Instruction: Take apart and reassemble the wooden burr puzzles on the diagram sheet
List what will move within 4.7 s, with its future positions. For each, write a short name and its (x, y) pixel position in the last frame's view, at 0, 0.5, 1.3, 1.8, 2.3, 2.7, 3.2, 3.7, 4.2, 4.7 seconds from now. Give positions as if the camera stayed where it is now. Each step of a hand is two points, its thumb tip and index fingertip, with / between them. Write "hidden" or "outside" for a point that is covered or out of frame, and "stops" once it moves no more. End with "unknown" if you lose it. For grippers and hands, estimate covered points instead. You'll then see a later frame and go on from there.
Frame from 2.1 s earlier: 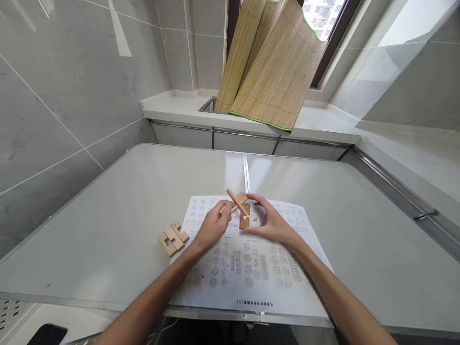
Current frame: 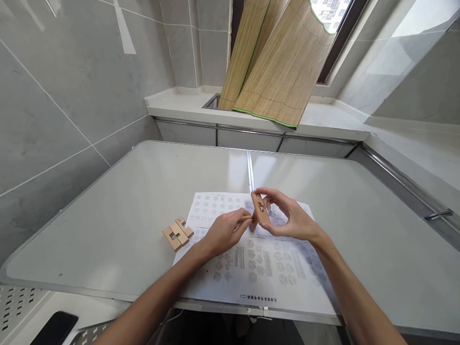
dark wooden burr puzzle: (259, 211) (256, 216) (249, 217) (304, 209) (310, 210) (301, 209) (304, 212) stops
light wooden burr puzzle: (178, 234) (178, 234) (178, 234) (178, 234) (178, 234) (178, 234) (172, 234) (174, 232) (187, 241) (236, 250)
left hand: (250, 220)/(249, 228) (250, 223)/(250, 220) (244, 225)/(244, 205) (243, 228)/(249, 213) (243, 229)/(250, 224) (240, 242)/(249, 236) (181, 239)/(171, 220) (188, 234)/(175, 218) (200, 244)/(193, 222) (247, 271)/(250, 234)
right hand: (263, 225)/(255, 193) (258, 230)/(248, 203) (246, 233)/(245, 203) (300, 218)/(303, 201) (302, 218)/(310, 202) (306, 223)/(311, 200) (306, 262)/(296, 260) (302, 261)/(293, 257) (302, 259)/(293, 257) (303, 257)/(293, 256)

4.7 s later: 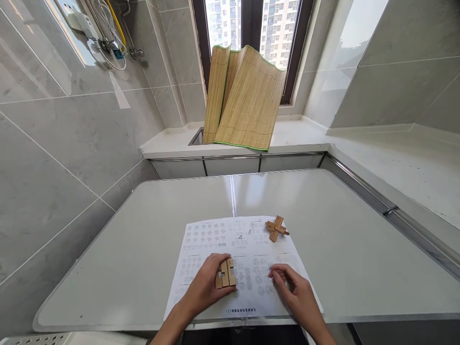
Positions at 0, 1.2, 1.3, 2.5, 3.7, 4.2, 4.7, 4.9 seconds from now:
light wooden burr puzzle: (226, 274) (224, 278) (223, 278) (219, 287) (218, 279) (211, 275) stops
light notched wooden block: hidden (232, 277) (235, 276) (222, 274) (223, 277) (226, 279) (231, 274) (234, 278)
left hand: (233, 292)/(231, 259) (217, 296)/(211, 264) (217, 295)/(211, 264) (219, 311)/(216, 274) (217, 299)/(212, 269) (213, 291)/(208, 266) stops
right hand: (273, 272)/(270, 273) (230, 291)/(234, 283) (234, 290)/(237, 282) (224, 290)/(221, 282) (225, 288)/(226, 271) (230, 285)/(225, 272) (233, 282)/(231, 273) (229, 285)/(234, 276)

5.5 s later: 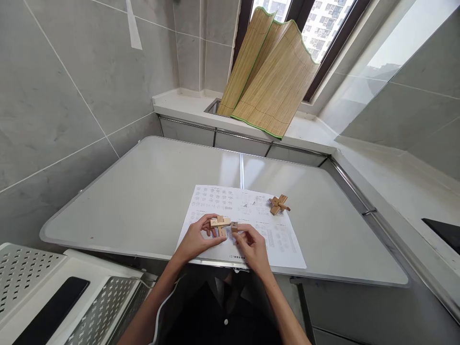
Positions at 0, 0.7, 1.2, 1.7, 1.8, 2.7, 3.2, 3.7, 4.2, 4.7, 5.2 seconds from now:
light wooden burr puzzle: (221, 225) (224, 232) (225, 234) (225, 235) (225, 235) (265, 217) (266, 202) stops
left hand: (225, 238)/(220, 219) (228, 244)/(224, 223) (227, 248)/(224, 224) (227, 247)/(224, 222) (227, 247)/(224, 221) (222, 230)/(224, 221) (222, 229)/(224, 222) (221, 228)/(223, 223) (214, 223)/(216, 220) (195, 213)/(194, 214) (197, 213)/(195, 215)
right hand: (235, 233)/(234, 231) (233, 232)/(232, 232) (231, 230)/(237, 231) (230, 227)/(228, 222) (230, 226)/(227, 222) (266, 216)/(264, 223) (270, 201)/(268, 205) (262, 223)/(260, 230) stops

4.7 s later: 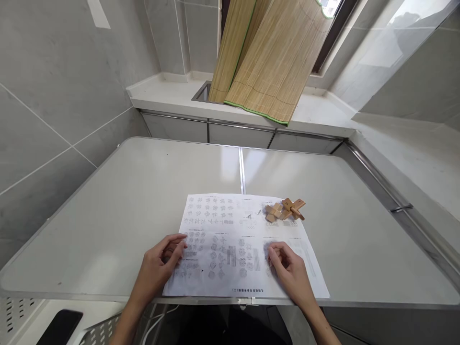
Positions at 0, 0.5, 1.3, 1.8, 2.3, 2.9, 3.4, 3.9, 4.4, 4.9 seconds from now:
dark wooden burr puzzle: (293, 209) (293, 209) (293, 209) (293, 209) (293, 209) (293, 209) (296, 202) (234, 214) (211, 229) (213, 234)
left hand: (185, 242)/(186, 238) (187, 242)/(187, 239) (188, 241)/(187, 237) (188, 241)/(187, 238) (188, 241)/(187, 238) (186, 242)/(187, 238) (185, 243)/(186, 240) (191, 246)/(191, 230) (218, 244)/(209, 212) (225, 249)/(216, 218)
right hand: (269, 248)/(268, 255) (271, 249)/(268, 253) (272, 246)/(270, 254) (272, 247)/(270, 254) (271, 247)/(270, 254) (296, 224)/(289, 233) (297, 207)/(295, 216) (245, 217)/(241, 228) (219, 239)/(217, 245) (218, 244)/(217, 251)

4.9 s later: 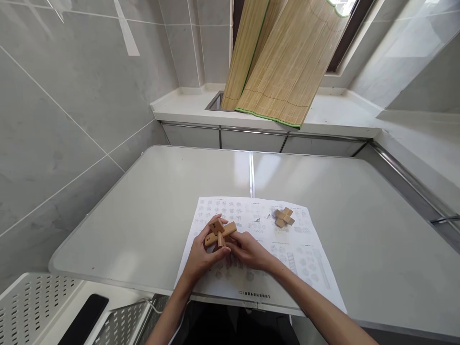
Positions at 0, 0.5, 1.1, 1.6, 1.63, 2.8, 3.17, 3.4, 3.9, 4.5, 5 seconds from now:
dark wooden burr puzzle: (221, 234) (221, 234) (238, 217) (243, 209) (242, 209) (234, 229) (232, 229) (241, 224) (238, 223) (250, 218) (240, 217)
dark notched wooden slat: hidden (222, 241) (213, 229) (206, 220) (206, 219) (206, 209) stops
dark notched wooden slat: hidden hidden (234, 207) (240, 202) (238, 203) (228, 229) (227, 228) (224, 223) (223, 222) (226, 218) (193, 210)
left hand: (230, 248)/(223, 219) (231, 251)/(227, 225) (224, 239)/(209, 213) (217, 228)/(203, 206) (216, 226)/(202, 205) (223, 222)/(229, 223) (220, 222)/(226, 224) (219, 219)/(224, 222) (219, 219)/(223, 221) (218, 218)/(221, 223) (194, 210)/(188, 215)
right hand: (224, 243)/(223, 250) (225, 245)/(224, 251) (235, 223)/(230, 227) (244, 214)/(234, 216) (243, 214)/(234, 215) (242, 226)/(231, 219) (239, 232)/(227, 221) (240, 223)/(235, 219) (240, 223)/(233, 218) (247, 215)/(242, 211) (238, 217)/(236, 218)

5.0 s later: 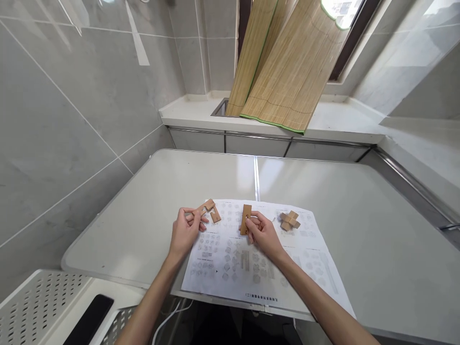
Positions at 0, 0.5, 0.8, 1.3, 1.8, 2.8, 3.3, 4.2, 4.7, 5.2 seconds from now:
dark wooden burr puzzle: (246, 218) (232, 217) (220, 211) stops
light wooden burr puzzle: (290, 221) (290, 221) (290, 221) (290, 221) (290, 221) (269, 227) (256, 247) (260, 249) (252, 250) (239, 242)
left hand: (202, 210)/(196, 215) (202, 217)/(196, 214) (203, 223)/(198, 217) (202, 225)/(198, 224) (210, 224)/(198, 227) (251, 248)/(243, 241) (273, 275)/(266, 245) (274, 276)/(267, 249) (260, 275)/(256, 240) (230, 245)/(230, 243)
right hand: (245, 218)/(242, 219) (231, 216)/(232, 218) (222, 211)/(222, 209) (235, 222)/(233, 212) (308, 231)/(308, 224) (283, 232)/(280, 239) (272, 256)/(264, 268) (259, 270)/(249, 255) (252, 256)/(240, 253) (238, 250)/(231, 250)

